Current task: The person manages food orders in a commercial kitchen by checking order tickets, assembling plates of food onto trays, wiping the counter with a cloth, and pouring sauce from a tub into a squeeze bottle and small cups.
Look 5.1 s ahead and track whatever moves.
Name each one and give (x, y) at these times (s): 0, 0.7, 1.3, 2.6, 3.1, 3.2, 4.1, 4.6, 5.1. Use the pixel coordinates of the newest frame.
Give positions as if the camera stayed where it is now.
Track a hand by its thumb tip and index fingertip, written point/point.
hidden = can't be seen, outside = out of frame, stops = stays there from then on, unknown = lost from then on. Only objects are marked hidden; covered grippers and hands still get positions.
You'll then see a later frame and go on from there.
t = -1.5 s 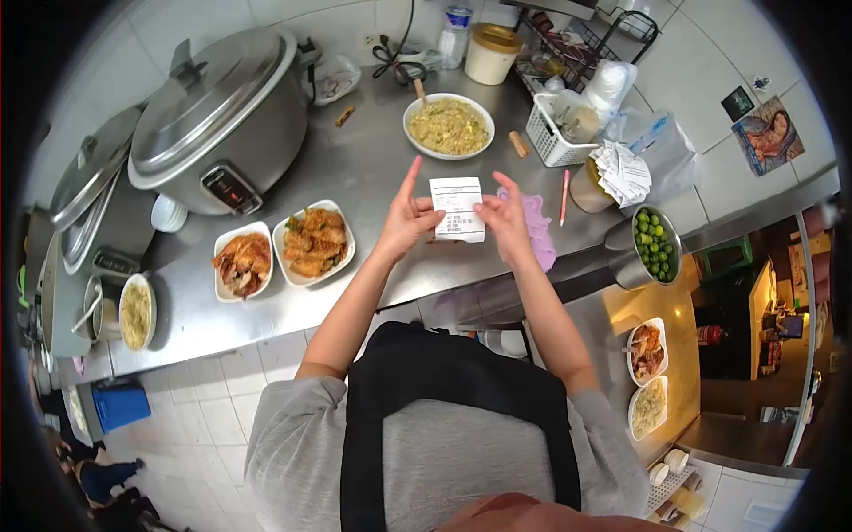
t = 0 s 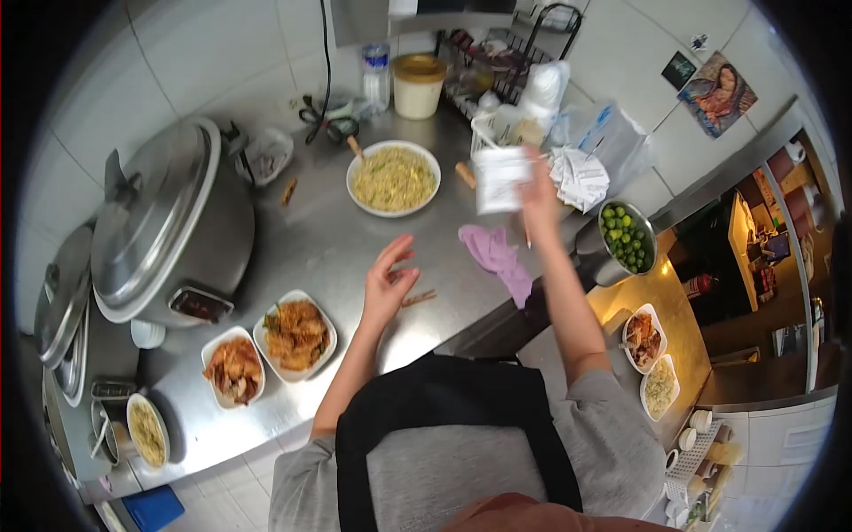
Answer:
white order ticket: (502, 180) (574, 170) (574, 170) (574, 170) (574, 170) (574, 170) hidden hidden hidden
white order ticket: hidden outside (714, 231) (653, 286) (705, 431) (686, 482) outside outside hidden
left hand: (416, 271)/(411, 241) outside (707, 276)/(707, 256) (640, 291)/(654, 267) (699, 416)/(716, 412) (684, 467)/(698, 469) outside unknown
right hand: (516, 188)/(525, 151) (597, 180)/(618, 165) (742, 283)/(764, 250) unknown

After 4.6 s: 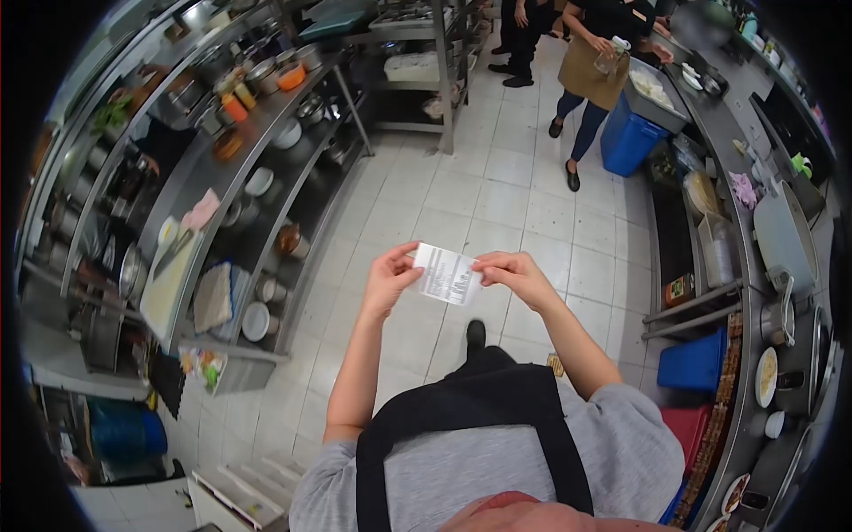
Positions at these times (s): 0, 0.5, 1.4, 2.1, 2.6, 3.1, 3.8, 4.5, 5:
white order ticket: (445, 274) (462, 102) outside outside hidden hidden hidden hidden hidden
left hand: (421, 268)/(419, 243) (435, 111)/(436, 109) (479, 28)/(491, 37) (465, 82)/(467, 87) (520, 91)/(521, 95) unknown
right hand: (486, 272)/(474, 269) (488, 104)/(478, 103) outside/(522, 0) outside outside unknown

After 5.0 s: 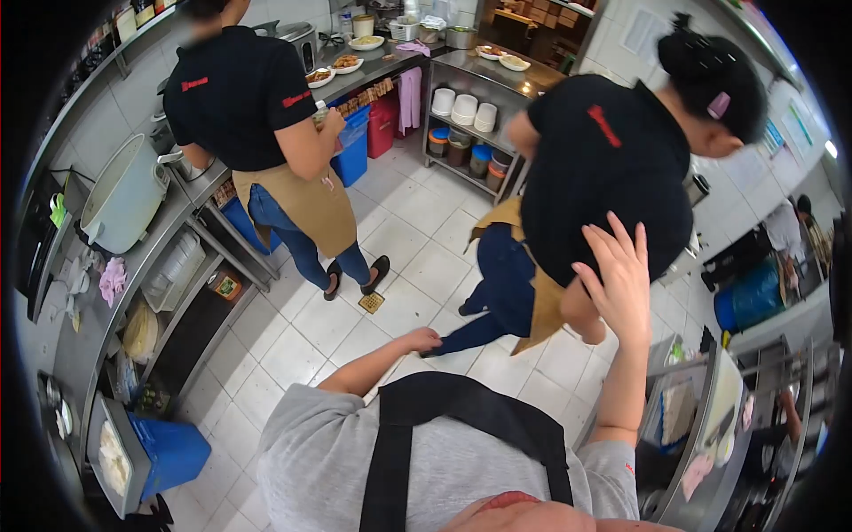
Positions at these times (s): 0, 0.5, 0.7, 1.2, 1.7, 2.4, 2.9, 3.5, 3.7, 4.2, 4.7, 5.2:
purple cleaning cloth: (414, 48) (414, 48) (414, 48) (414, 48) (411, 45) (399, 41) (384, 51) (388, 55) (403, 55) (403, 36) (360, 65) (355, 63)
square white plate of fried wings: (346, 63) (346, 63) (346, 63) (346, 63) (346, 63) (346, 60) (350, 58) (358, 55) (368, 54) (386, 47) stops
left hand: (441, 345)/(440, 343) (413, 236)/(415, 239) (435, 165)/(436, 168) (414, 124)/(409, 122) (379, 92)/(373, 96) (346, 71)/(341, 73) (349, 68)/(344, 70) (359, 62)/(354, 64) (368, 60)/(365, 62) (364, 61)/(362, 66) (309, 87)/(312, 91) (320, 79)/(313, 82)
right hand: (581, 263)/(591, 229) (474, 190)/(467, 178) (474, 145)/(470, 139) (435, 105)/(431, 105) (423, 45)/(422, 45) (401, 32)/(399, 35) (370, 50)/(366, 50) (386, 52)/(381, 51) (402, 48)/(397, 46) (407, 38)/(404, 31) (356, 72)/(347, 70) (352, 61)/(346, 59)

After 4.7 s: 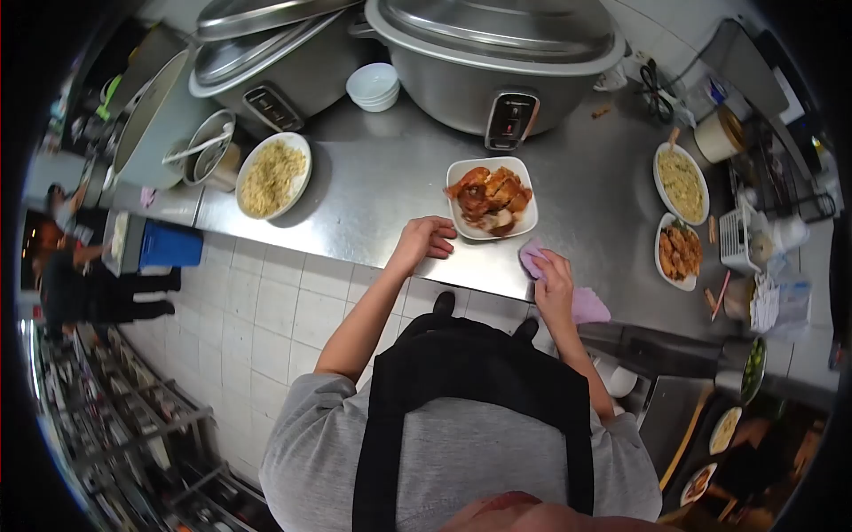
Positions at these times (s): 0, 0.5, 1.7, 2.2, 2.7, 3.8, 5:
purple cleaning cloth: (562, 283) (558, 272) (399, 186) (415, 270) (675, 412) outside (694, 424)
square white plate of roast chicken: (490, 198) (530, 195) (631, 215) stops
oval white plate of fried rice: (273, 177) (273, 177) (270, 178) (320, 178) (386, 155) stops
wooden clothespin: hidden hidden hidden hidden hidden (639, 498) (649, 310)
left hand: (432, 217)/(447, 215) (491, 204)/(493, 178) (276, 215)/(272, 214) (295, 216)/(305, 203) (394, 200)/(404, 201) (643, 494)/(650, 501) (649, 318)/(661, 308)
right hand: (544, 279)/(540, 256) (573, 249)/(572, 230) (388, 175)/(396, 150) (378, 276)/(373, 274) (654, 405)/(668, 392) (614, 523)/(625, 524) (695, 422)/(706, 411)

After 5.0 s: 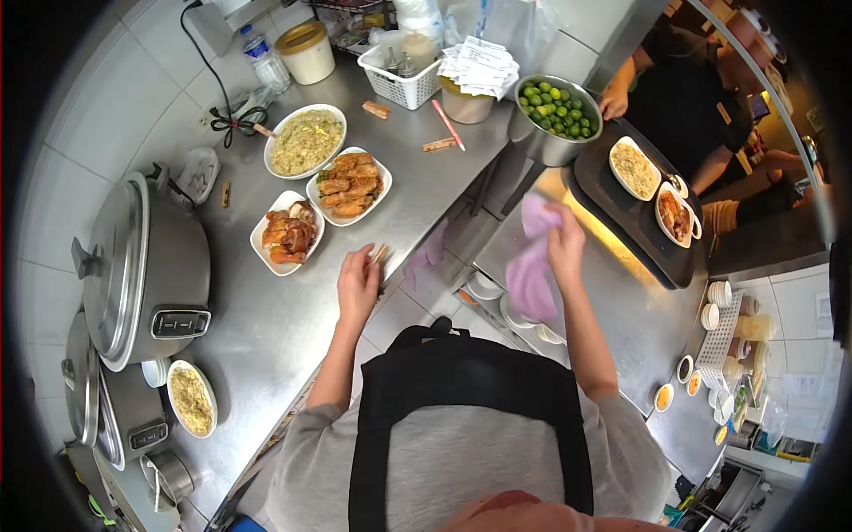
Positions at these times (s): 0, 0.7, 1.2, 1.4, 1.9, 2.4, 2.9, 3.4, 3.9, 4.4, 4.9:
purple cleaning cloth: (534, 259) (423, 150) (432, 170) stops
square white plate of fried wings: (349, 185) (349, 185) (349, 185) (349, 185) (349, 185) (349, 185) (349, 185) (349, 185) (351, 187) (621, 276) (676, 297)
square white plate of roast chicken: (288, 233) (288, 233) (288, 233) (288, 233) (288, 233) (288, 233) (288, 233) (288, 233) (285, 234) (503, 264) (632, 345)
large round bowl of fried rice: (305, 141) (305, 141) (305, 141) (304, 141) (299, 130) (482, 208) (584, 272) (597, 251) stops
wooden clothespin: (379, 254) (320, 281) stops
left hand: (376, 266)/(372, 247) (318, 291)/(311, 280) (260, 173)/(258, 171) (277, 167)/(285, 165) (271, 159)/(273, 155) (421, 225)/(429, 202) (550, 263)/(549, 249) (273, 285)/(270, 281) (275, 270)/(270, 256) (449, 286)/(458, 252) (603, 348)/(611, 319)
right hand: (557, 236)/(550, 215) (412, 185)/(415, 159) (493, 207)/(501, 178) (562, 242)/(571, 220) (594, 277)/(606, 255) (565, 239)/(556, 226) (612, 304)/(615, 290) (632, 248)/(637, 234) (386, 189)/(388, 178) (644, 306)/(650, 284) (679, 320)/(682, 313)

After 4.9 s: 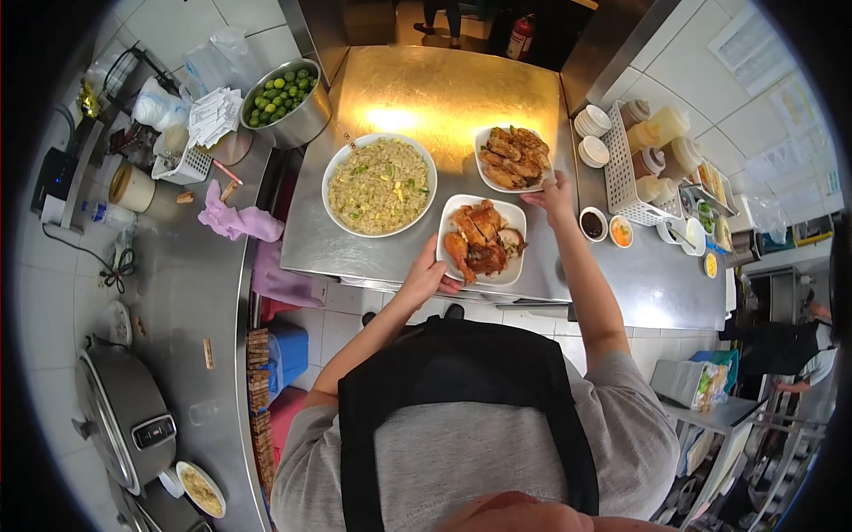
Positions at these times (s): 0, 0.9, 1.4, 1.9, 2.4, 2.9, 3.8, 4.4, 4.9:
white order ticket: hidden hidden hidden (156, 246) (192, 208) (166, 109) (211, 107) (194, 112) (193, 113)
square white plate of fried wings: (514, 158) (473, 134) stops
square white plate of roast chicken: (482, 241) (480, 206) stops
left hand: (440, 265)/(438, 230) (279, 265)/(282, 247) (192, 274)/(195, 260) (179, 240)/(179, 228) (208, 217)/(204, 206) (185, 113)/(152, 109) (207, 105)/(205, 103) (206, 127)/(184, 117) (206, 131)/(184, 118)
right hand: (541, 179)/(545, 169) outside unknown

